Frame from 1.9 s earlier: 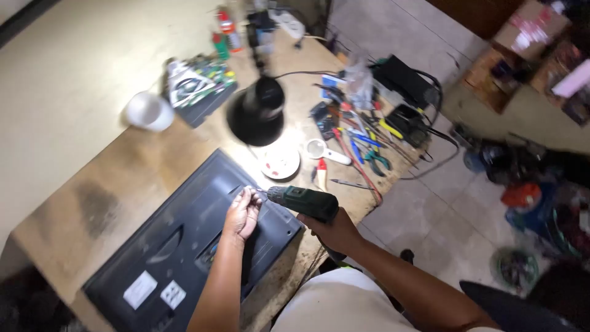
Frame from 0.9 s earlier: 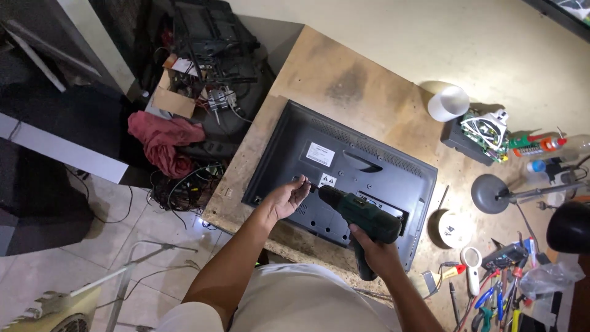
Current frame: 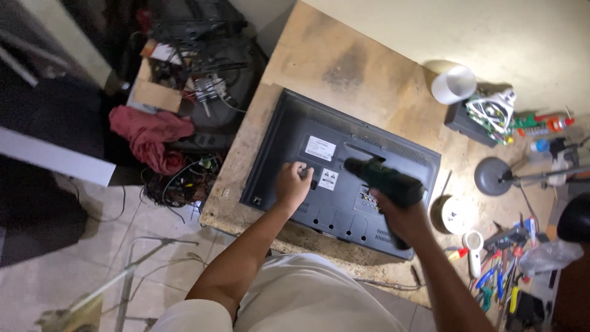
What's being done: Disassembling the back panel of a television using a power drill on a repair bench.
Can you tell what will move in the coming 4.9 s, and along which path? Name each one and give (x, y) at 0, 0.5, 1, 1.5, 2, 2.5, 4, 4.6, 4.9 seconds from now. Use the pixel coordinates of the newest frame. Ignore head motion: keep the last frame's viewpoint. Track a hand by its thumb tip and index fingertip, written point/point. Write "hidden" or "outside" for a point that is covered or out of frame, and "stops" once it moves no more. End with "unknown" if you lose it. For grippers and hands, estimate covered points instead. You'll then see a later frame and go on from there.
green cordless drill: (387, 183) (426, 127) (414, 120) (411, 118) (406, 114) (396, 115) (409, 111) (455, 206) (460, 266)
left hand: (312, 170)/(304, 168) (364, 151)/(358, 131) (360, 149)/(356, 132) (361, 149)/(357, 132) (360, 150)/(355, 133) (359, 150)/(355, 133) (359, 149)/(354, 132) (364, 157)/(363, 130) (384, 152)/(380, 125)
right hand: (366, 192)/(375, 201) (410, 134)/(417, 155) (402, 127)/(408, 147) (401, 126)/(406, 142) (392, 122)/(401, 138) (384, 124)/(396, 141) (396, 121)/(404, 134) (436, 205)/(432, 218) (447, 263)/(434, 268)

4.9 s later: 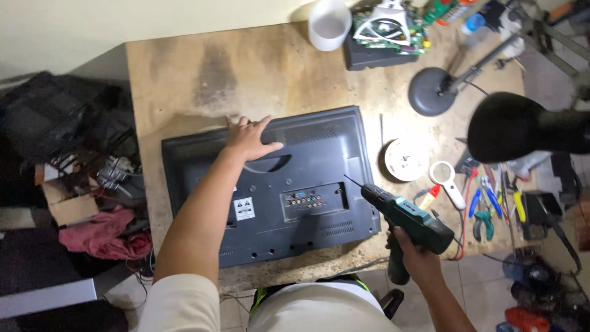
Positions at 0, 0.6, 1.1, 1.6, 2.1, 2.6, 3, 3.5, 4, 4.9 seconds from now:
green cordless drill: (413, 222) (383, 217) (362, 220) (319, 174) (282, 126) (263, 115) (257, 114) (261, 113) (373, 203) (470, 245)
left hand: (284, 145)/(271, 116) (358, 198)/(361, 186) (333, 208)/(333, 195) (261, 173)/(245, 160) (252, 149)/(242, 136) (253, 148)/(242, 136) (253, 149)/(242, 136) (254, 148)/(242, 136) (254, 152)/(244, 137) (394, 164)/(393, 163)
right hand: (396, 229)/(390, 237) (370, 216)/(365, 227) (349, 228)/(353, 238) (301, 187)/(309, 190) (266, 138)/(289, 144) (254, 132)/(279, 133) (253, 134)/(280, 128) (256, 134)/(281, 126) (355, 217)/(361, 221) (461, 244)/(451, 247)

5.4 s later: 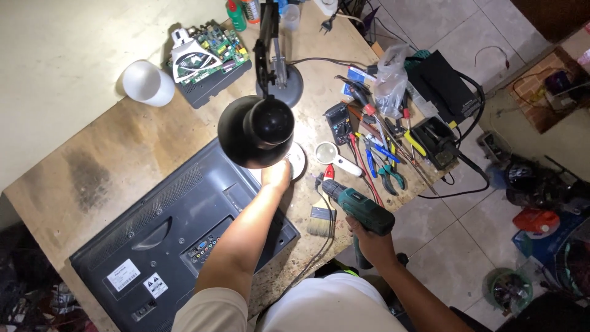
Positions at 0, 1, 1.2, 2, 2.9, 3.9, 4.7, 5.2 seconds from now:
green cordless drill: (363, 210) (352, 225) (334, 229) (306, 261) (321, 281) (280, 263) (277, 264) (274, 265)
small screw: hidden (296, 182) (281, 189) (247, 226) (304, 240) hidden hidden hidden
left hand: (283, 163)/(284, 164) (292, 180)/(296, 174) (279, 188)/(281, 181) (241, 223)/(248, 221) (305, 240)/(308, 233) (288, 258)/(286, 246) (267, 249)/(267, 241) (268, 248)/(267, 240)
right hand: (349, 217)/(349, 220) (336, 239)/(346, 221) (322, 244)/(325, 236) (292, 278)/(300, 260) (312, 297)/(328, 289) (270, 284)/(303, 276) (265, 287)/(294, 275) (263, 289)/(294, 277)

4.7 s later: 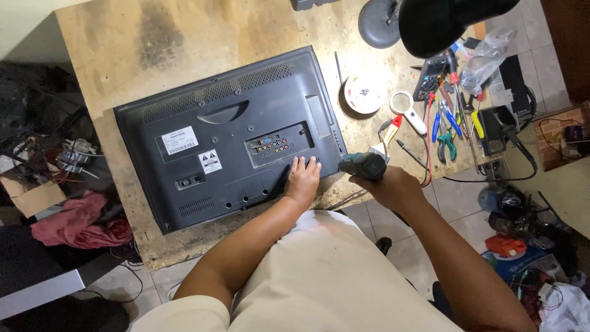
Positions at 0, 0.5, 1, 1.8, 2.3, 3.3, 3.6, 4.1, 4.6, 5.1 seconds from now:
green cordless drill: (365, 166) (362, 166) (362, 174) (409, 157) (418, 166) (441, 138) (439, 143) (443, 159) (444, 159) (449, 163)
left hand: (314, 172)/(320, 164) (317, 171)/(320, 163) (314, 175)/(318, 165) (313, 174)/(318, 163) (318, 181)/(314, 165) (361, 102)/(363, 97) (361, 101)/(364, 97) (358, 95)/(361, 93) (361, 99)/(360, 99) (354, 115)/(355, 109)
right hand: (353, 181)/(371, 184) (351, 181)/(371, 185) (353, 185)/(373, 184) (400, 156)/(399, 160) (414, 164)/(400, 176) (433, 139)/(424, 146) (429, 144)/(425, 141) (430, 160)/(425, 165) (429, 161)/(420, 175) (431, 169)/(426, 174)

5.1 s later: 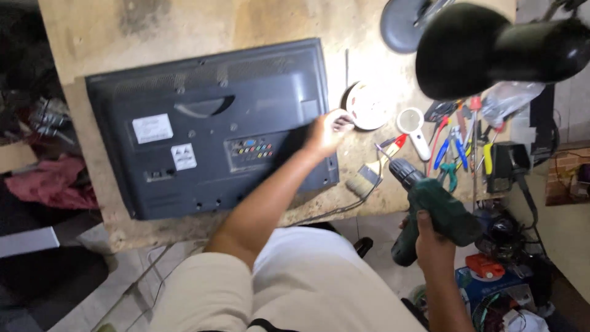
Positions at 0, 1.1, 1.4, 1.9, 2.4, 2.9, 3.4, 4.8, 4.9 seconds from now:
green cordless drill: (439, 210) (243, 239) (173, 250) (176, 234) (186, 226) (186, 225) (182, 228) (211, 226) (223, 224)
small screw: hidden (184, 218) (194, 208) hidden hidden hidden hidden hidden hidden
left hand: (351, 128)/(353, 122) (185, 223)/(183, 216) (188, 213)/(195, 205) (188, 211)/(195, 196) (179, 210)/(185, 195) (165, 213)/(178, 196) (152, 236)/(169, 227) (167, 271)/(155, 234) (148, 255)/(138, 240)
right hand: (417, 212)/(412, 214) (233, 265)/(247, 260) (156, 275)/(198, 264) (166, 253)/(213, 254) (177, 245)/(222, 245) (181, 247)/(222, 235) (193, 238)/(223, 221) (216, 243)/(229, 226) (223, 246)/(231, 222)

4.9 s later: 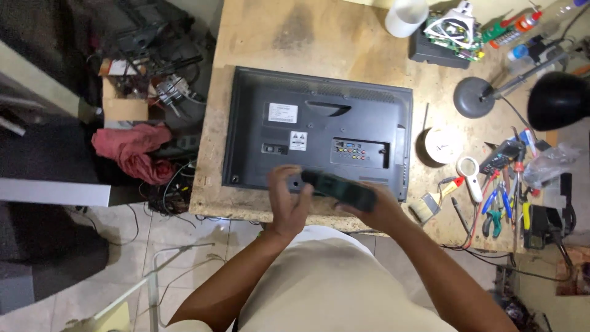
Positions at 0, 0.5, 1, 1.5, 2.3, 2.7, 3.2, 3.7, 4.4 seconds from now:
green cordless drill: (341, 191) (415, 210) (450, 222) (461, 220) (473, 221) (422, 203) (412, 211) (392, 197) (375, 190)
small screw: hidden hidden hidden hidden (419, 156) (342, 166) (332, 189) hidden hidden
left hand: (308, 184)/(300, 171) (419, 176)/(412, 179) (461, 187)/(433, 195) (421, 150)/(421, 150) (420, 151)/(419, 149) (340, 161)/(341, 158) (330, 189)/(332, 184) (342, 189)/(354, 187) (335, 191)/(347, 186)
right hand: (338, 209)/(347, 192) (382, 215)/(394, 203) (436, 225)/(451, 214) (440, 223)/(444, 223) (455, 224)/(453, 224) (402, 215)/(405, 218) (396, 227)/(400, 225) (376, 209)/(400, 216) (362, 199)/(382, 209)

